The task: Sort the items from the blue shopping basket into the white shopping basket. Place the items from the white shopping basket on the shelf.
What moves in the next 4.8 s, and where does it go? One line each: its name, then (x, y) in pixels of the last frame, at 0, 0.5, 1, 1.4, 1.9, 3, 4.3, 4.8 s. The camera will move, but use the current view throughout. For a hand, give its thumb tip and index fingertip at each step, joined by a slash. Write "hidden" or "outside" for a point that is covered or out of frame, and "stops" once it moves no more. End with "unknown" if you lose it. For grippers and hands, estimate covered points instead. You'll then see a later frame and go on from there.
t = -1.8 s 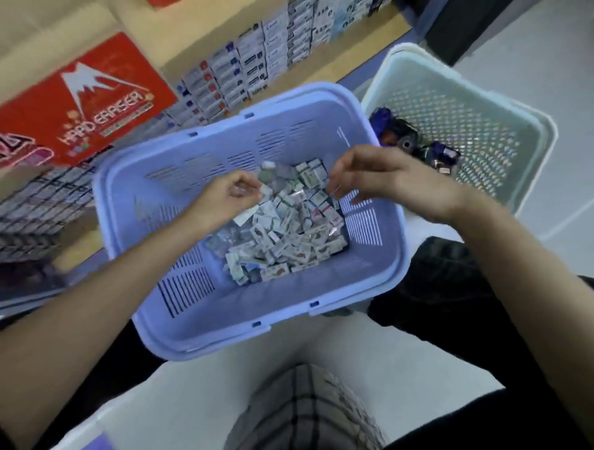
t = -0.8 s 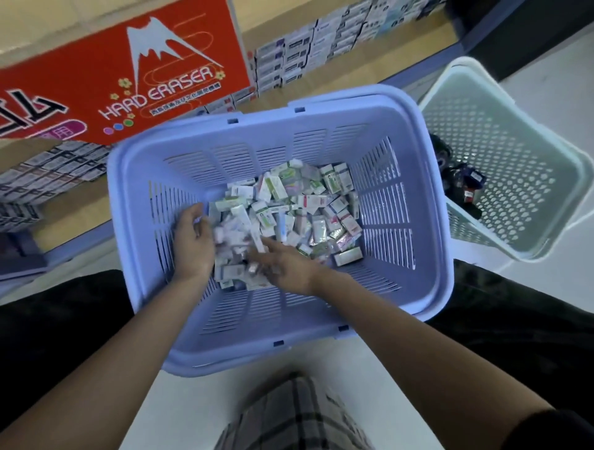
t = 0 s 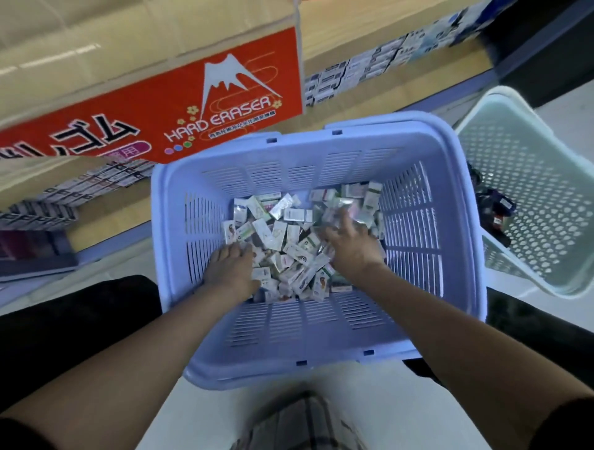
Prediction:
blue shopping basket: (317, 249) (317, 249) (325, 281) (318, 264) (165, 323) (246, 208) stops
left hand: (262, 276)/(249, 234) (286, 263)/(278, 242) (297, 251)/(282, 217) (202, 264)/(134, 231) (26, 322)/outside outside/(580, 151) (462, 145)/(468, 132) (429, 171)/(424, 156)
right hand: (349, 249)/(321, 220) (354, 255)/(340, 239) (488, 265)/(487, 247) (465, 271)/(460, 216) (291, 287)/(304, 247) outside (494, 196)/(490, 181) (419, 194)/(431, 181)

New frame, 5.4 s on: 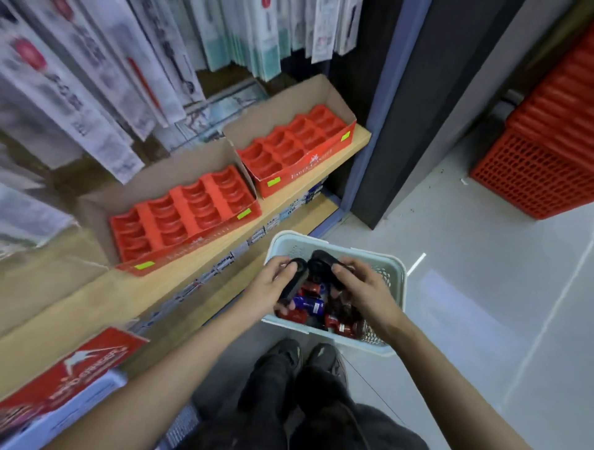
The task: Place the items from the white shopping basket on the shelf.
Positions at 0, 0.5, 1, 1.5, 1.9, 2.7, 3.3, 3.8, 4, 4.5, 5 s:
black sharpener: (327, 264) (204, 216) (215, 169) (205, 157) stops
black sharpener: (294, 278) (139, 243) (155, 205) (225, 175) (230, 181) (214, 170) stops
black sharpener: hidden hidden hidden hidden hidden hidden (313, 276) (310, 267) (300, 264) (211, 174) (223, 179)
smoky black oval sharpener: hidden hidden hidden hidden hidden (334, 284) (333, 282) (327, 282) (328, 269) (294, 185) (253, 119)
left hand: (296, 265)/(299, 262) (131, 254)/(114, 231) (148, 209)/(139, 186) (220, 167)/(207, 144) (227, 187)/(217, 158) (306, 261)/(315, 256) (315, 276)/(310, 262) (310, 262)/(312, 263) (301, 258)/(306, 257) (215, 175)/(186, 155) (227, 179)/(216, 157)
right hand: (332, 267)/(329, 264) (217, 217)/(215, 195) (221, 162)/(206, 148) (319, 227)/(309, 200) (345, 276)/(340, 257) (344, 296)/(344, 288) (326, 282)/(340, 276) (325, 280)/(331, 274) (325, 266)/(332, 257) (286, 180)/(295, 159) (246, 130)/(245, 106)

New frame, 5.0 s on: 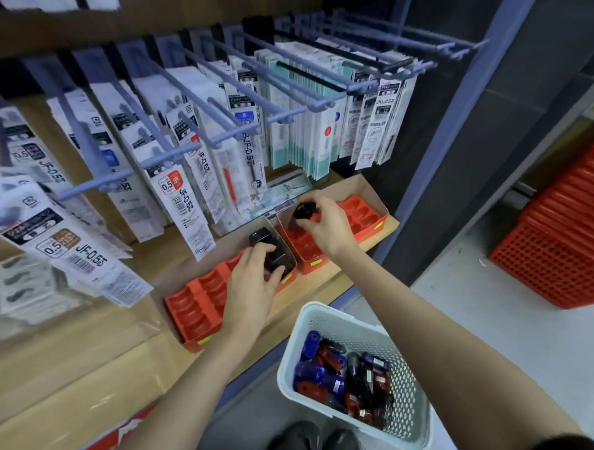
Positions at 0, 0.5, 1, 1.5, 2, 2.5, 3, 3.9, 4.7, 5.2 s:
smoky black oval sharpener: (304, 211) (295, 225) stops
blue sharpener: hidden hidden hidden (317, 370) (319, 369) (298, 330) (205, 297) (207, 296) (317, 209) (317, 215)
black sharpener: hidden hidden hidden (369, 386) (366, 383) (350, 331) (253, 254) (233, 260) stops
left hand: (282, 262)/(274, 243) (280, 266)/(274, 247) (314, 308)/(311, 293) (314, 369)/(317, 356) (323, 373)/(317, 360) (306, 321)/(306, 321) (217, 301)/(200, 284) (220, 301)/(203, 292) (304, 308)/(300, 261) (296, 296)/(302, 257)
right hand: (299, 220)/(300, 201) (309, 224)/(296, 214) (379, 280)/(369, 251) (368, 398)/(368, 386) (359, 389)/(361, 377) (354, 332)/(355, 327) (256, 261)/(257, 242) (235, 255)/(221, 243) (314, 216)/(312, 198) (335, 228)/(325, 193)

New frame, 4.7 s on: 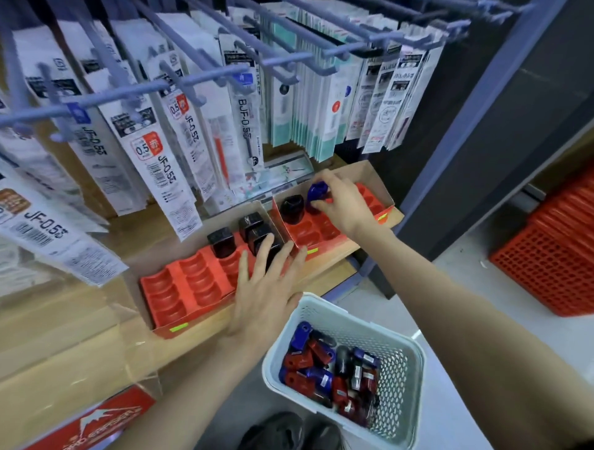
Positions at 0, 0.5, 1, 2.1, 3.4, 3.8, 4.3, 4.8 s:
red sharpener: (298, 360) (298, 360) (308, 350) (322, 338) (186, 252) stops
red sharpener: hidden hidden hidden (345, 342) (250, 275) (213, 256) (194, 273) (197, 274)
left hand: (295, 299)/(295, 249) (287, 286)/(297, 244) (315, 358)/(315, 340) (328, 332)/(326, 320) (187, 248)/(182, 239) (204, 285)/(173, 246) (214, 327)/(194, 286) (222, 332)/(194, 292)
right hand: (314, 201)/(313, 182) (336, 216)/(328, 177) (369, 377)/(360, 370) (352, 351)/(344, 340) (261, 271)/(260, 251) (214, 263)/(209, 241) (193, 267)/(189, 252) (204, 278)/(186, 256)

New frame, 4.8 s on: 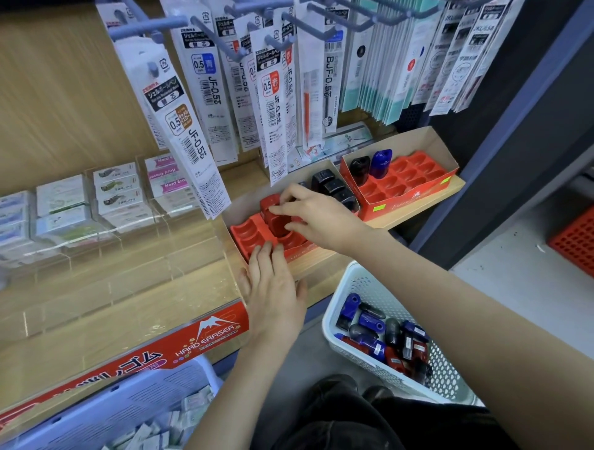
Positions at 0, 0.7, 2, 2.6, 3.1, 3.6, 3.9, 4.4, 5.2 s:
black sharpener: hidden hidden (387, 327) (370, 289) (310, 219) (311, 197) (307, 196) (306, 199) (303, 208)
smoky black oval sharpener: hidden hidden (403, 356) (424, 303) (372, 242) (397, 237) (406, 209) (367, 173) (364, 176)
left hand: (302, 273)/(276, 237) (374, 311)/(374, 300) (388, 320)/(386, 318) (382, 286)/(378, 285) (315, 219)/(298, 202) (317, 201)/(310, 175) (318, 197)/(308, 176) (307, 200)/(302, 178) (344, 232)/(346, 217)
right hand: (286, 224)/(269, 204) (425, 344)/(424, 334) (395, 334)/(392, 326) (430, 261)/(417, 285) (374, 226)/(367, 227) (409, 219)/(400, 226) (403, 204)/(409, 197) (364, 178)/(364, 158) (420, 207)/(408, 179)

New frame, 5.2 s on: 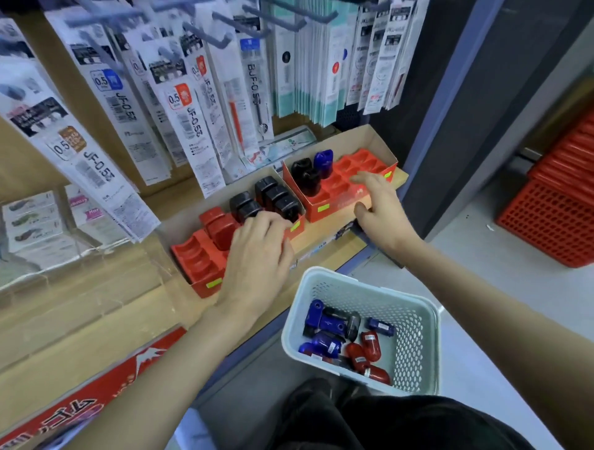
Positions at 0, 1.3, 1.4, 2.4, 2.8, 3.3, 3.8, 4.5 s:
blue sharpener: (327, 344) (331, 331) (332, 325) (325, 212) (331, 158) (333, 162) (337, 159) (337, 159)
red oval sharpener: (357, 357) (358, 347) (362, 340) (369, 202) (387, 159) (388, 165) (385, 169) (348, 141)
red oval sharpener: (370, 345) (369, 338) (374, 331) (397, 191) (411, 155) (410, 160) (403, 158) (302, 163)
left hand: (287, 238)/(289, 223) (335, 337)/(328, 322) (339, 329)/(330, 321) (334, 222)/(326, 197) (339, 162)/(328, 144) (344, 170)/(330, 147) (380, 163)/(380, 152) (291, 158)/(288, 145)
right hand: (362, 204)/(349, 178) (347, 353)/(363, 344) (354, 350)/(368, 337) (354, 214)/(368, 186) (370, 165)/(385, 152) (374, 170)/(391, 152) (378, 168)/(373, 155) (343, 145)/(344, 134)

